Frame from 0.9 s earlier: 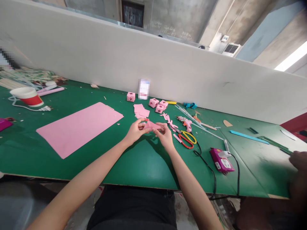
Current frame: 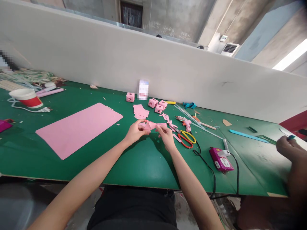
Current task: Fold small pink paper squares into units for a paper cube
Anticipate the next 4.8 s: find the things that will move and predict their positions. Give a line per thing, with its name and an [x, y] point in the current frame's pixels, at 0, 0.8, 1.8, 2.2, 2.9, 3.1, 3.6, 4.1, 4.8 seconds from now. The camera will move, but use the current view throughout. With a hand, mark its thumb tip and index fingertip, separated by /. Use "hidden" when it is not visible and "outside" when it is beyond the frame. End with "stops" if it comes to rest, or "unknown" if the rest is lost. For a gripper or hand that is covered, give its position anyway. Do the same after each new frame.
left hand: [151, 131]/[147, 122] [150, 129]/[147, 121] [150, 128]/[146, 121] [148, 123]/[143, 118] [148, 125]/[144, 118] [150, 127]/[146, 120] [150, 131]/[147, 121] [150, 132]/[150, 123] [153, 134]/[153, 125]
right hand: [157, 125]/[155, 129] [159, 124]/[157, 125] [160, 124]/[160, 126] [155, 127]/[154, 125] [153, 128]/[151, 125] [149, 132]/[148, 127] [149, 132]/[149, 128] [150, 131]/[149, 129] [155, 126]/[152, 130]

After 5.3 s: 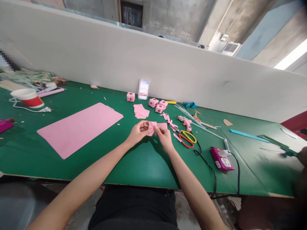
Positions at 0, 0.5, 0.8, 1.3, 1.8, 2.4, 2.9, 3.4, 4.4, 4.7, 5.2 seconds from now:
left hand: [153, 130]/[150, 124] [155, 133]/[152, 123] [153, 129]/[148, 121] [150, 126]/[144, 118] [151, 126]/[144, 119] [152, 129]/[146, 121] [153, 133]/[149, 121] [152, 131]/[146, 119] [152, 129]/[146, 120] [151, 128]/[145, 120] [153, 133]/[148, 124]

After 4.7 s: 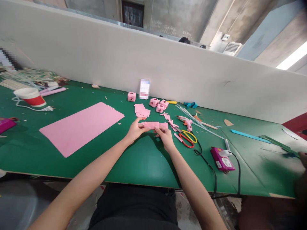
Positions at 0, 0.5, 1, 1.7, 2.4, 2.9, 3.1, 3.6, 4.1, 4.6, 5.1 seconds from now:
small pink paper square: [152, 126] [152, 129] [154, 130] [154, 133] [153, 134] [153, 134] [153, 135] [151, 131] [150, 129] stops
left hand: [152, 128]/[146, 119] [153, 132]/[149, 123] [153, 134]/[150, 124] [153, 131]/[148, 122] [153, 130]/[148, 122] [152, 128]/[150, 118] [151, 127]/[147, 116] [152, 128]/[147, 118] [151, 129]/[150, 119] [150, 129]/[149, 116] [148, 126]/[145, 115]
right hand: [154, 127]/[153, 129] [152, 129]/[153, 131] [151, 129]/[151, 129] [153, 128]/[153, 128] [153, 128]/[152, 128] [154, 127]/[153, 129] [153, 127]/[153, 129] [155, 125]/[155, 128] [152, 129]/[151, 127] [152, 130]/[152, 131] [162, 127]/[162, 128]

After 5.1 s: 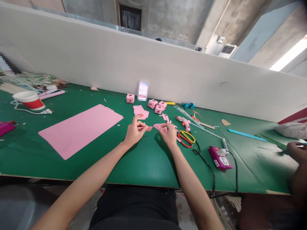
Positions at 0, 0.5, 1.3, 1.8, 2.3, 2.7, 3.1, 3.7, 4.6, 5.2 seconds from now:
left hand: [147, 127]/[143, 117] [149, 128]/[146, 118] [149, 129]/[148, 121] [149, 129]/[148, 121] [147, 126]/[144, 119] [149, 129]/[148, 120] [147, 126]/[145, 118] stops
right hand: [161, 128]/[160, 129] [150, 128]/[148, 129] [151, 130]/[150, 131] [155, 130]/[155, 132] [157, 128]/[156, 126] [153, 130]/[152, 131] [158, 128]/[157, 131] [154, 126]/[154, 128] [153, 131]/[154, 133] [151, 127]/[151, 130]

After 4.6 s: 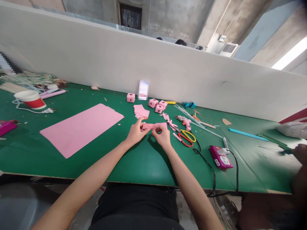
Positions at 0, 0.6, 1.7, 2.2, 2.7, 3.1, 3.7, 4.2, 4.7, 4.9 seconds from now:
left hand: [149, 129]/[147, 119] [150, 127]/[145, 119] [147, 126]/[143, 117] [145, 121]/[139, 116] [148, 122]/[143, 118] [151, 127]/[145, 119] [150, 123]/[144, 118] [146, 126]/[145, 117] [147, 127]/[144, 119] [147, 126]/[142, 119]
right hand: [153, 130]/[154, 132] [152, 126]/[152, 129] [153, 126]/[156, 133] [156, 125]/[158, 131] [149, 130]/[148, 130] [149, 130]/[148, 131] [147, 129]/[147, 127] [152, 126]/[151, 127] [154, 128]/[152, 125] [153, 130]/[152, 121]

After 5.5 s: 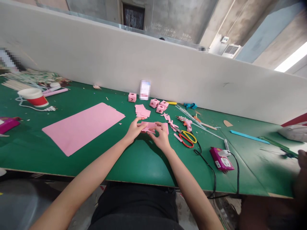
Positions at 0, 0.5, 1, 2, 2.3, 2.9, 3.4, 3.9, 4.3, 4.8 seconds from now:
left hand: [148, 123]/[145, 119] [153, 129]/[150, 120] [153, 130]/[151, 121] [154, 131]/[149, 121] [154, 132]/[150, 122] [154, 132]/[150, 122] [153, 128]/[147, 121] [153, 131]/[149, 122] stops
right hand: [148, 132]/[149, 130] [153, 127]/[155, 128] [152, 128]/[152, 128] [152, 128]/[151, 128] [152, 129]/[151, 129] [152, 129]/[151, 129] [152, 127]/[152, 131] [152, 128]/[153, 133] [152, 128]/[152, 131] [153, 131]/[154, 133]

